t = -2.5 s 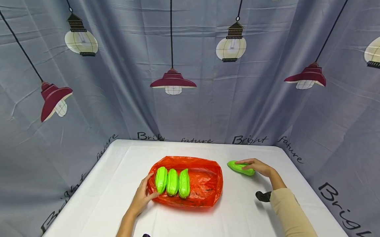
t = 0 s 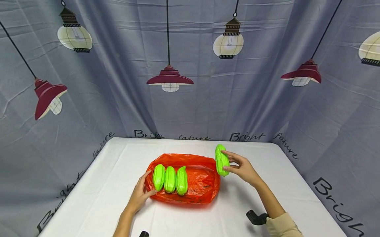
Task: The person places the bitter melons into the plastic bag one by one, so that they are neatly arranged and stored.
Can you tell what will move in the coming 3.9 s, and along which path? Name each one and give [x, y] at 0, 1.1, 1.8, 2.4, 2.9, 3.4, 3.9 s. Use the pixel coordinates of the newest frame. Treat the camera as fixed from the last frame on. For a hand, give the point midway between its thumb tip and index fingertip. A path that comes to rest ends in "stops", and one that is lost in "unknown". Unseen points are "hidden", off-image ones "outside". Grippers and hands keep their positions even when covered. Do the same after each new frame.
green bitter melon: [222, 161] [201, 173] [195, 180] stops
right hand: [227, 161] [202, 173] [194, 179] stops

